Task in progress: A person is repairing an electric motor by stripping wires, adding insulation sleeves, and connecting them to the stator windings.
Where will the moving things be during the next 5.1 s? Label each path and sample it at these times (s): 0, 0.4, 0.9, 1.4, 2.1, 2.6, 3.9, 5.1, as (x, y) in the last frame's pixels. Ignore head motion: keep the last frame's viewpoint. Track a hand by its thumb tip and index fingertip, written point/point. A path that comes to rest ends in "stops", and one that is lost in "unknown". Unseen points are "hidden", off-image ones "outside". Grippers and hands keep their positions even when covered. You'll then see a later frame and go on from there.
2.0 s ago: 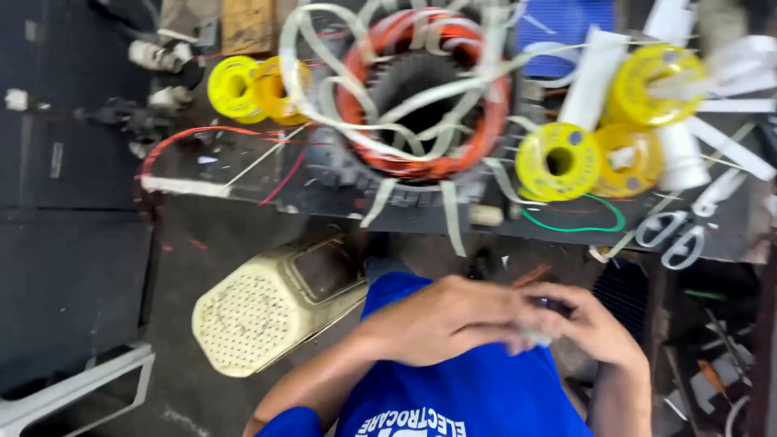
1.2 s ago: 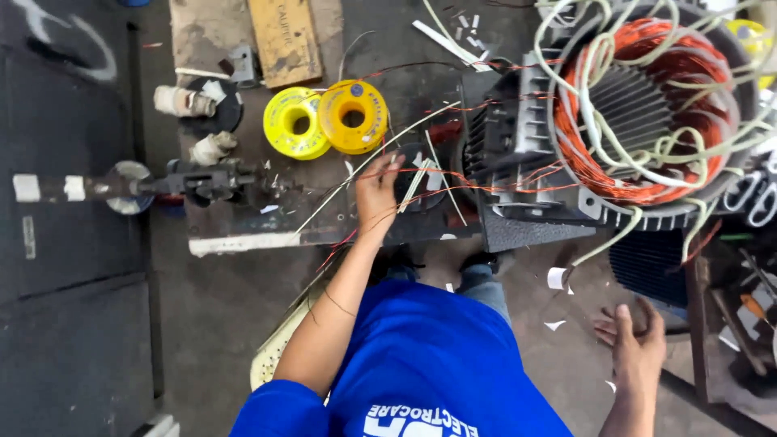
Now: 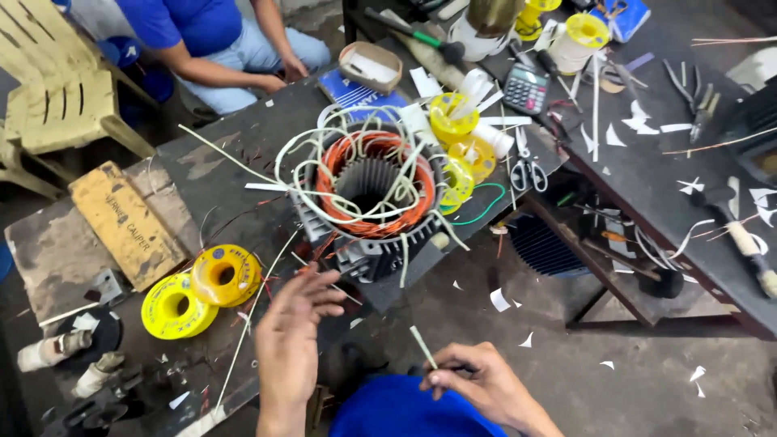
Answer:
pale insulation sleeve: (424, 348) (434, 416) (448, 362) (490, 250) (382, 369) (355, 299) (496, 343) (522, 366)
copper lead wire strands: (318, 252) (280, 280) (266, 342) hidden (302, 380) (279, 420) (241, 333) (425, 434)
left hand: (303, 297)/(314, 267) (273, 291)/(288, 267) (277, 314)/(309, 295) unknown
right hand: (430, 376)/(427, 374) outside (458, 395)/(448, 392) (456, 286)/(449, 269) (377, 423)/(358, 422) (356, 353)/(347, 348) (455, 378)/(451, 354) (461, 400)/(462, 383)

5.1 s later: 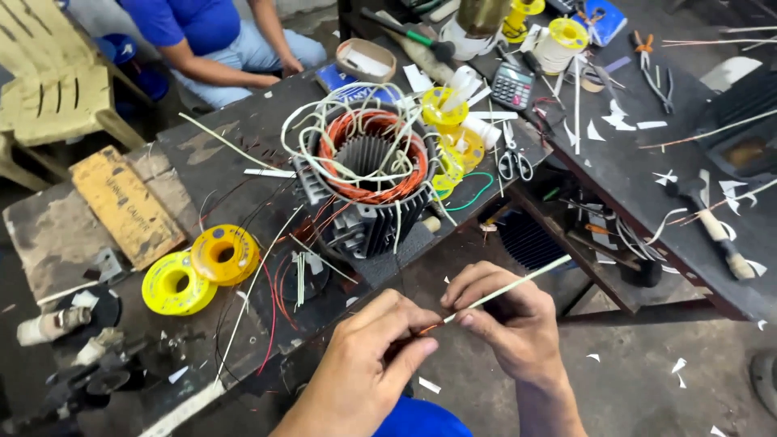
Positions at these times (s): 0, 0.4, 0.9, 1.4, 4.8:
pale insulation sleeve: (510, 286) (561, 297) (530, 333) (485, 315) hidden
copper lead wire strands: (427, 328) (357, 348) (131, 378) (60, 230) (443, 89)
left hand: (435, 342)/(440, 328) (478, 337)/(477, 332) (450, 358)/(445, 358) (407, 343)/(398, 307) (391, 185)/(381, 183)
right hand: (457, 316)/(458, 307) (485, 331)/(481, 324) (477, 358)/(468, 344) (432, 342)/(429, 326) (612, 409)/(604, 410)

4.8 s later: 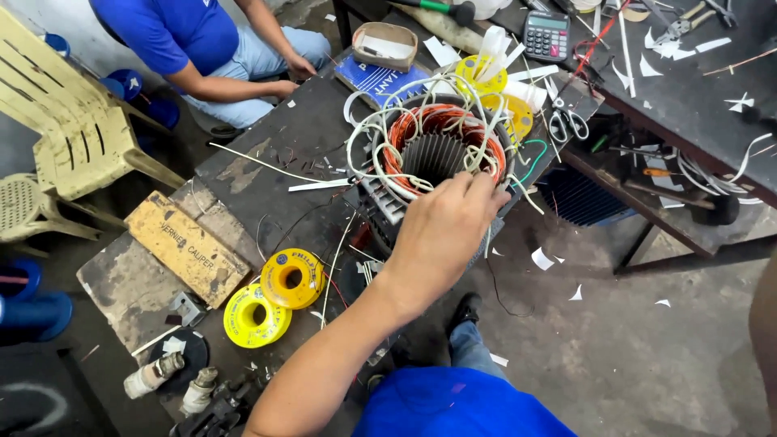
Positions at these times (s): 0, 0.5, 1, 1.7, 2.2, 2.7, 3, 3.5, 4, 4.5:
motor stator with copper windings: (437, 158) (437, 158) (437, 158) (437, 158) (439, 176) (428, 174) stops
pale insulation sleeve: hidden (476, 211) (508, 196) stops
pale insulation sleeve: hidden hidden hidden hidden hidden hidden (367, 291) (427, 303) (623, 335) (732, 363)
copper lead wire strands: (571, 79) (512, 178) (453, 351) (486, 389) (513, 273) (513, 273) (513, 273) (513, 273) (525, 272) (548, 247)
copper lead wire strands: hidden hidden hidden hidden hidden (393, 253) (422, 264) (423, 255) (415, 247) (410, 278)
left hand: (505, 197)/(489, 195) (481, 205)/(463, 210) (473, 310)/(465, 287) (318, 225)/(315, 199) (374, 231)/(363, 198) (364, 299)/(376, 282) (386, 333)/(396, 313) (374, 322)/(378, 306) (590, 388)/(581, 390) outside

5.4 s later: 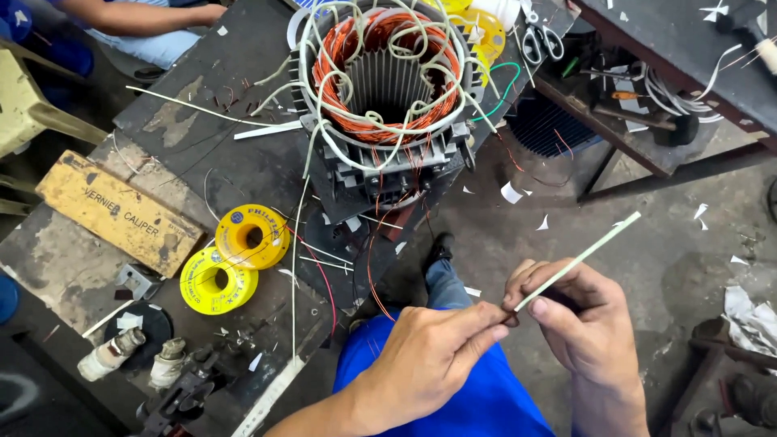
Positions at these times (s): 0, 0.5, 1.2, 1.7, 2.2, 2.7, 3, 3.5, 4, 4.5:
pale insulation sleeve: (578, 261) (584, 262) (589, 271) (583, 276) (578, 266) (565, 262) (561, 268) (565, 305) (567, 243) (547, 203)
copper lead wire strands: (374, 285) (361, 286) (356, 285) (358, 282) (355, 281) (357, 285) (357, 285) (381, 283) (362, 235) (361, 230)
left hand: (502, 329)/(513, 319) (472, 313)/(490, 297) (491, 319)/(493, 306) (483, 319)/(490, 306) (487, 313)/(487, 299) (490, 311)/(484, 307) (490, 312)/(484, 308) (510, 346)/(512, 297) (504, 299)/(501, 295) (494, 285)/(503, 260)
right hand: (536, 306)/(528, 289) (536, 303)/(530, 288) (533, 305)/(526, 294) (525, 309)/(520, 297) (522, 299)/(519, 287) (516, 296)/(510, 286) (508, 301)/(501, 290) (516, 333)/(499, 320) (519, 285)/(511, 272) (540, 238)/(539, 202)

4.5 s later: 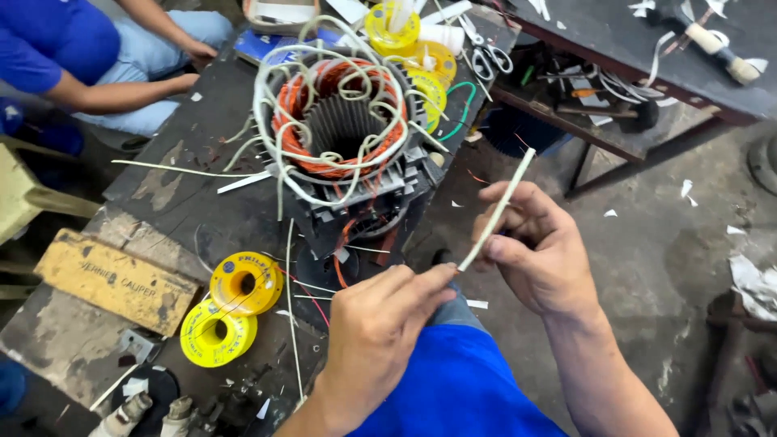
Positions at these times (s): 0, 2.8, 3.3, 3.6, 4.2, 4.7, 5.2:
pale insulation sleeve: (499, 210) hidden (351, 187) stops
pale insulation sleeve: hidden hidden hidden hidden (337, 305) (388, 315) (473, 331)
copper lead wire strands: (340, 261) hidden hidden (347, 228) stops
left hand: (453, 293)/(456, 269) (394, 163)/(380, 172) (293, 278)/(293, 268) (278, 306)/(282, 299) (334, 295)/(337, 295) (317, 356)/(315, 356) (461, 337)/(456, 331)

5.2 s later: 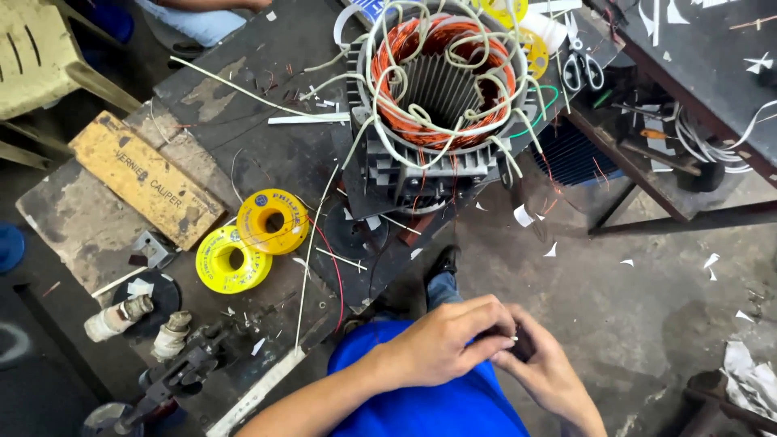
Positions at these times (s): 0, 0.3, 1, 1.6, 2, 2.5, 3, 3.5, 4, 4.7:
pale insulation sleeve: (511, 339) (539, 314) (580, 298) (602, 315) (643, 321) (620, 302) (613, 295) (619, 303) (614, 301) (602, 290)
copper lead wire strands: (455, 231) (448, 232) (428, 261) (434, 289) (431, 286) (429, 282) (425, 281) (431, 287) (430, 291) (427, 285)
left hand: (509, 343)/(504, 335) (490, 304)/(484, 287) (481, 313)/(491, 319) (544, 328)/(543, 324) (540, 323)/(549, 319) (536, 314)/(547, 309) (530, 307)/(536, 309) (538, 313)/(543, 311) (536, 313)/(544, 308) (532, 310)/(531, 313)
right hand: (493, 348)/(491, 333) (514, 332)/(503, 325) (548, 311)/(541, 299) (548, 324)/(542, 313) (572, 317)/(560, 309) (564, 312)/(561, 292) (559, 309)/(559, 293) (570, 313)/(566, 301) (561, 308)/(560, 297) (551, 305)/(546, 294)

